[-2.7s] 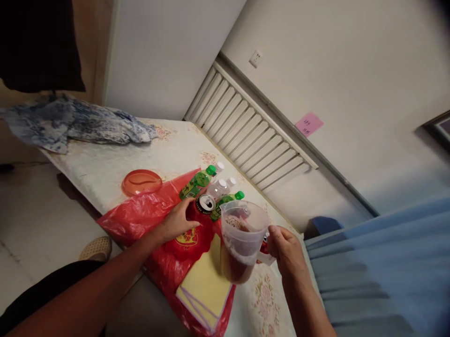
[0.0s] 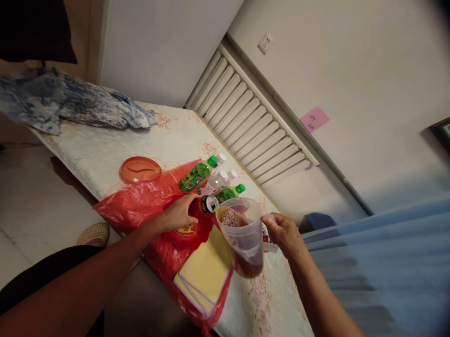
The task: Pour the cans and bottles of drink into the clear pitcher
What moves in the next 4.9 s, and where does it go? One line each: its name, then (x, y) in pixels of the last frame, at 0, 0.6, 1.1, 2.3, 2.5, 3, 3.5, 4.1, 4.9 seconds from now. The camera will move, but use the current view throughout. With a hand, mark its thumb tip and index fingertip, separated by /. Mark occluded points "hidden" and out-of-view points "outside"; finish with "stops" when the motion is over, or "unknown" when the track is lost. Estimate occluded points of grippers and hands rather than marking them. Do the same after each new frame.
clear plastic pitcher: (243, 237) (243, 237) (243, 237) (240, 237) (239, 232) (214, 204) (205, 205) (207, 206) (208, 203)
red can with black rim: (205, 206) (205, 206) (205, 206) (205, 207) (203, 200) (186, 181) (182, 180) (174, 217) (244, 301)
left hand: (195, 218)/(201, 198) (194, 218)/(201, 198) (194, 218)/(201, 198) (195, 218)/(201, 197) (196, 212)/(198, 191) (188, 193)/(182, 174) (185, 193)/(176, 172) (180, 236)/(170, 209) (239, 332)/(245, 280)
right hand: (260, 215)/(270, 230) (260, 215)/(270, 230) (260, 215)/(270, 230) (261, 219)/(269, 234) (271, 218)/(276, 236) (254, 206)/(252, 220) (237, 213)/(234, 227) (244, 217)/(236, 221) (242, 331)/(246, 287)

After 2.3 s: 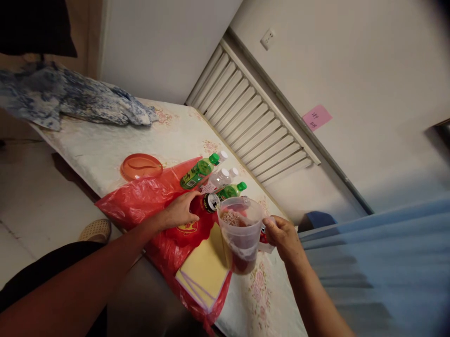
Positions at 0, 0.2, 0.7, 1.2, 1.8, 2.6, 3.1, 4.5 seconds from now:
clear plastic pitcher: (241, 234) (240, 229) (215, 202) (207, 203) stops
red can with black rim: (206, 204) (204, 197) (188, 179) (183, 177) (176, 213) (244, 295) (261, 284) (271, 252)
left hand: (196, 215)/(202, 195) (197, 209)/(199, 188) (189, 190)/(183, 171) (186, 190)/(178, 169) (182, 232)/(171, 206) (240, 327)/(246, 276) (225, 257)/(224, 243) (222, 254)/(222, 245)
right hand: (263, 216)/(270, 231) (272, 215)/(277, 234) (255, 204)/(254, 218) (239, 210)/(235, 224) (245, 215)/(237, 218) (243, 326)/(247, 283) (262, 292)/(266, 276) (267, 259)/(271, 254)

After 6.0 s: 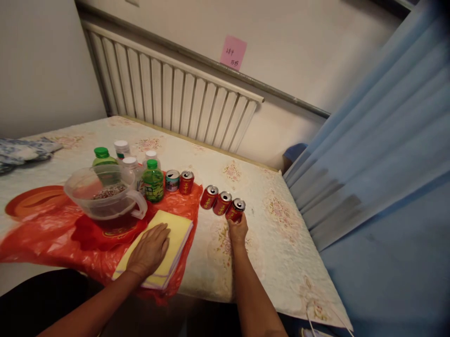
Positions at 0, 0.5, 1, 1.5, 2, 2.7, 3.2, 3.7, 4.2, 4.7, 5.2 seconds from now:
red can with silver rim: (186, 183) (186, 183) (186, 183) (186, 183) (184, 223) (170, 264) (170, 272) (163, 282) (161, 290) (63, 236) (66, 200)
left hand: (168, 240)/(171, 230) (167, 240)/(171, 231) (165, 241)/(170, 232) (164, 243)/(170, 234) (163, 242)/(169, 235) (159, 297)/(168, 252) (160, 310)/(170, 259) (157, 322)/(167, 263) (150, 333)/(164, 270) (68, 249)/(53, 231) (73, 201)/(54, 194)
right hand: (230, 218)/(236, 211) (234, 220)/(242, 214) (192, 201)/(199, 191) (179, 182)/(191, 173) (178, 226)/(196, 205) (162, 287)/(176, 241) (161, 303)/(172, 255) (147, 324)/(158, 270) (144, 331)/(151, 281) (151, 257)/(163, 240) (141, 205)/(149, 201)

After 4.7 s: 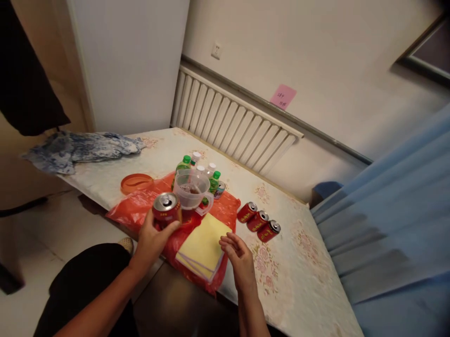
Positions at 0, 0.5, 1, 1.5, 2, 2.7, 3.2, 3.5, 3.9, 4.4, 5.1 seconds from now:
clear plastic pitcher: (189, 194) (189, 194) (186, 193) (203, 198) (207, 211) stops
red can with silver rim: (167, 211) (158, 184) (159, 181) (174, 188) (184, 195) (186, 197) stops
left hand: (178, 220)/(166, 206) (167, 188)/(157, 180) (167, 187)/(158, 177) (178, 197)/(173, 182) (183, 205)/(183, 188) (185, 208)/(185, 190) stops
right hand: (225, 244)/(227, 234) (216, 203)/(216, 201) (206, 190)/(208, 203) (224, 183)/(230, 200) (230, 190)/(237, 207) (225, 186)/(231, 202) stops

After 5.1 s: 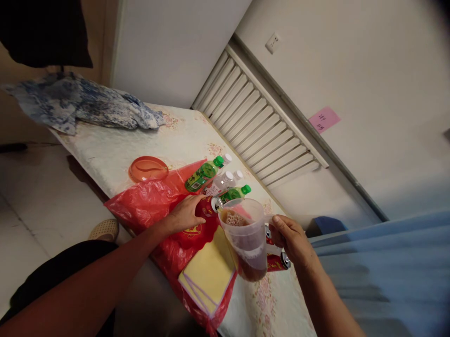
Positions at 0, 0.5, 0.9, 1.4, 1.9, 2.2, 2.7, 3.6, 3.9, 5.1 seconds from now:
clear plastic pitcher: (246, 239) (246, 239) (245, 239) (245, 239) (244, 239) (244, 239) (244, 239) (242, 237) (236, 219) (212, 207)
red can with silver rim: (209, 207) (208, 206) (208, 206) (208, 207) (208, 207) (208, 207) (208, 207) (208, 205) (201, 193) (176, 193)
left hand: (202, 218)/(207, 197) (202, 218)/(206, 197) (202, 218)/(206, 197) (201, 218)/(206, 197) (202, 218)/(206, 197) (202, 218)/(206, 197) (202, 218)/(206, 198) (202, 216)/(205, 195) (200, 205)/(198, 183) (183, 203)/(171, 183)

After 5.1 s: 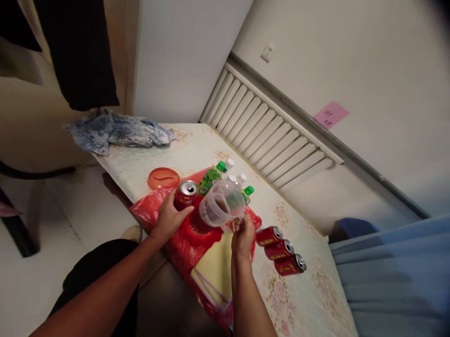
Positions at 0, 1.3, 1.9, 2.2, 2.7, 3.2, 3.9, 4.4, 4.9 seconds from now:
red can with silver rim: (185, 196) (274, 292) (309, 289) (307, 282) (303, 277) stops
left hand: (192, 204)/(181, 187) (240, 276)/(240, 252) (233, 253)/(231, 245) stops
right hand: (247, 215)/(241, 226) (272, 303)/(277, 279) (308, 291)/(312, 285) (304, 282)/(310, 277) (297, 283)/(304, 275) (294, 281)/(305, 276) (298, 282)/(308, 278) unknown

